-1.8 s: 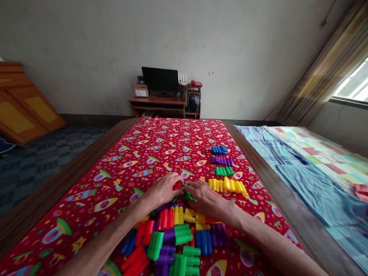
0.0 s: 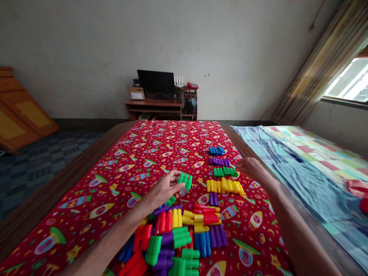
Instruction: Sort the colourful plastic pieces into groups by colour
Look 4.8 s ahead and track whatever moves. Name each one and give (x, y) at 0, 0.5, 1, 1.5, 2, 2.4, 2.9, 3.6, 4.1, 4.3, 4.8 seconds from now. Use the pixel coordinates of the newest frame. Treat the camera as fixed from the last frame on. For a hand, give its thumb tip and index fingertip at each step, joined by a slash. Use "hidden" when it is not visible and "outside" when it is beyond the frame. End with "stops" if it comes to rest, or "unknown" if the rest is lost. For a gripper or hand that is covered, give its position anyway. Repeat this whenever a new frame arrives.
green plastic piece: (185, 181) (195, 183) (225, 169) stops
red plastic piece: hidden hidden hidden (177, 190) (177, 190) (184, 193) (186, 190) (219, 168) (228, 214) (216, 214) (219, 209)
red plastic piece: hidden hidden hidden (163, 188) (172, 184) (172, 183) (181, 184) (228, 168) (238, 214) (225, 214) (228, 208)
pile of mixed-colour plastic pieces: (172, 234) (172, 234) (172, 234) (172, 234) (172, 234) (172, 234) (172, 234) (172, 234) (162, 236) (155, 233) (158, 232)
purple plastic piece: (213, 199) (213, 199) (213, 199) (213, 199) (213, 199) (213, 199) (213, 199) (213, 199) (213, 199) (182, 194) (179, 192)
purple plastic piece: (218, 236) (218, 236) (218, 236) (218, 236) (218, 236) (218, 236) (218, 236) (218, 236) (206, 241) (197, 223) (191, 212)
left hand: (187, 184)/(182, 179) (192, 185)/(188, 178) (185, 180)/(186, 181) (168, 190)/(173, 182) (177, 188)/(180, 181) (174, 185)/(175, 180) (179, 187)/(183, 181) (225, 248)/(227, 217) (209, 256)/(210, 228) (198, 233)/(200, 211) (198, 198)/(201, 186)
right hand: (238, 166)/(240, 172) (195, 188)/(184, 174) (224, 174)/(217, 166) (229, 157)/(225, 155) (198, 186)/(190, 186) (184, 196)/(177, 191) (183, 196)/(177, 181) (221, 174)/(216, 157) (232, 220)/(225, 203) (220, 219)/(212, 207) (240, 199)/(233, 188)

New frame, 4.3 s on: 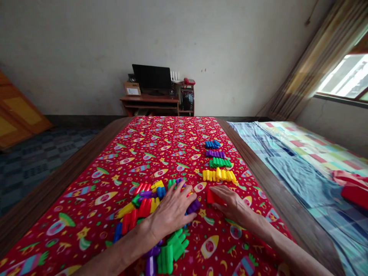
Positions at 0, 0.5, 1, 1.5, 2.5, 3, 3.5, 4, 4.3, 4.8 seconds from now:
purple plastic piece: (180, 182) (177, 181) (173, 179) (173, 179) (173, 179) (173, 179) (173, 179) (173, 179) (173, 179) (179, 174)
purple plastic piece: (194, 207) (191, 199) stops
left hand: (194, 215)/(196, 197) (194, 186)/(197, 175) (209, 181)/(211, 174) (210, 182)/(209, 174) (203, 160)/(204, 156) (209, 156)/(209, 151) (211, 154)/(209, 152) (169, 172)/(173, 165) (155, 258)/(168, 222) (162, 192)/(165, 193)
right hand: (214, 203)/(207, 192) (232, 185)/(226, 176) (234, 179)/(228, 170) (238, 180)/(232, 169) (235, 155)/(232, 155) (221, 156)/(219, 157) unknown

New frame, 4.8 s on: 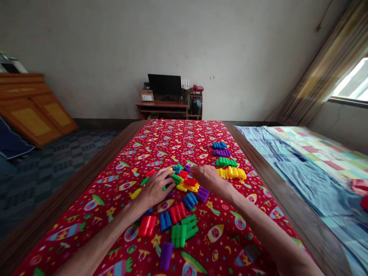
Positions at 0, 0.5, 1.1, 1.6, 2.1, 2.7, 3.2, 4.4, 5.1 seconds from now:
purple plastic piece: (188, 169) (207, 160) (224, 150) (224, 151) (223, 151) (226, 152) (226, 152) hidden hidden
purple plastic piece: (202, 194) (202, 194) (202, 194) (202, 194) (202, 194) (201, 195) (231, 146) (229, 153) (229, 153)
left hand: (174, 183)/(175, 185) (174, 180)/(175, 183) (174, 181)/(174, 183) (174, 181)/(175, 183) (174, 181)/(175, 183) (174, 181)/(173, 185) (174, 181)/(174, 184) (173, 178)/(173, 183) (188, 190)/(190, 181)
right hand: (190, 175)/(191, 174) (194, 163)/(195, 167) (222, 145)/(223, 150) (223, 148)/(223, 152) (220, 146)/(221, 149) (203, 204)/(204, 195) (228, 149)/(232, 146) (187, 185)/(182, 180) (187, 190)/(186, 185)

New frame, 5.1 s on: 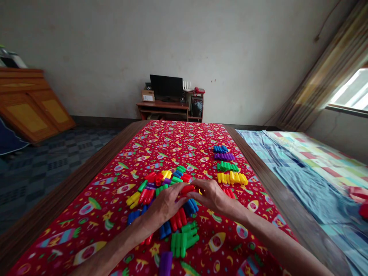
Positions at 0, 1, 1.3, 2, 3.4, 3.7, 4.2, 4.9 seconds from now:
red plastic piece: (187, 189) (242, 198) (242, 197) (242, 197) (242, 197) (242, 197) (242, 197) hidden
red plastic piece: (186, 178) (187, 178) (190, 175) (221, 212) hidden hidden hidden hidden
red plastic piece: (178, 220) (178, 220) (178, 220) hidden (177, 208) (175, 212) (193, 199) (226, 191)
red plastic piece: (146, 232) (146, 232) (146, 232) (146, 232) hidden (146, 235) (148, 231) (178, 217)
left hand: (190, 196)/(191, 186) (186, 180)/(189, 177) (194, 178)/(194, 174) (224, 202)/(220, 188) (167, 213)/(172, 210) (147, 237)/(157, 224) (151, 236)/(158, 214) (180, 224)/(186, 203)
right hand: (189, 196)/(187, 191) (244, 192)/(241, 193) (249, 194)/(245, 196) (226, 223)/(217, 202) (188, 213)/(182, 215) (180, 214)/(173, 214) (195, 205)/(190, 199) (225, 197)/(218, 189)

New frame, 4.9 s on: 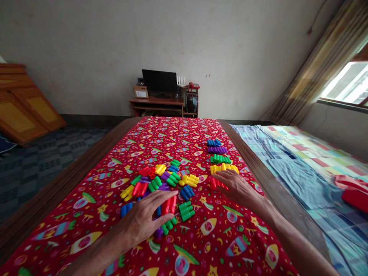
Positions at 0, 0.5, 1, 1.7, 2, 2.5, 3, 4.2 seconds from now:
red plastic piece: (168, 205) (203, 206) (236, 185) (234, 186) (234, 186) hidden hidden hidden
red plastic piece: (140, 189) (140, 189) (140, 189) (142, 185) (173, 193) (210, 199) (229, 182) hidden
left hand: (172, 212)/(178, 193) (203, 214)/(206, 183) (172, 205)/(183, 199) (145, 184)/(147, 179) (171, 191)/(167, 190) (195, 209)/(194, 213) (182, 208)/(187, 215) (146, 169)/(147, 165)
right hand: (216, 187)/(210, 180) (206, 215)/(197, 206) (244, 190)/(239, 180) (238, 188)/(229, 185) (208, 210)/(198, 196) (210, 201)/(203, 196) (232, 183)/(223, 173) (226, 190)/(217, 186)

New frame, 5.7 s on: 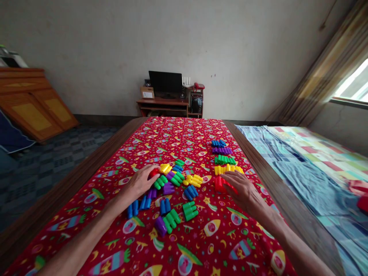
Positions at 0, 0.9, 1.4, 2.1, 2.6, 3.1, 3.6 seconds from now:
red plastic piece: (155, 172) (202, 218) (250, 187) (247, 188) stops
yellow plastic piece: (165, 169) (165, 169) (165, 169) (165, 169) (165, 169) (168, 164) (188, 181)
left hand: (159, 174)/(160, 171) (196, 213)/(198, 199) (183, 214)/(191, 219) (177, 212)/(188, 218) (155, 173)/(160, 165) (173, 169)/(173, 159) (192, 187)/(191, 163)
right hand: (227, 185)/(219, 178) (206, 227)/(197, 201) (258, 191)/(252, 187) (251, 195)/(251, 191) (250, 185)/(246, 183) (189, 186)/(186, 184) (194, 186)/(185, 183)

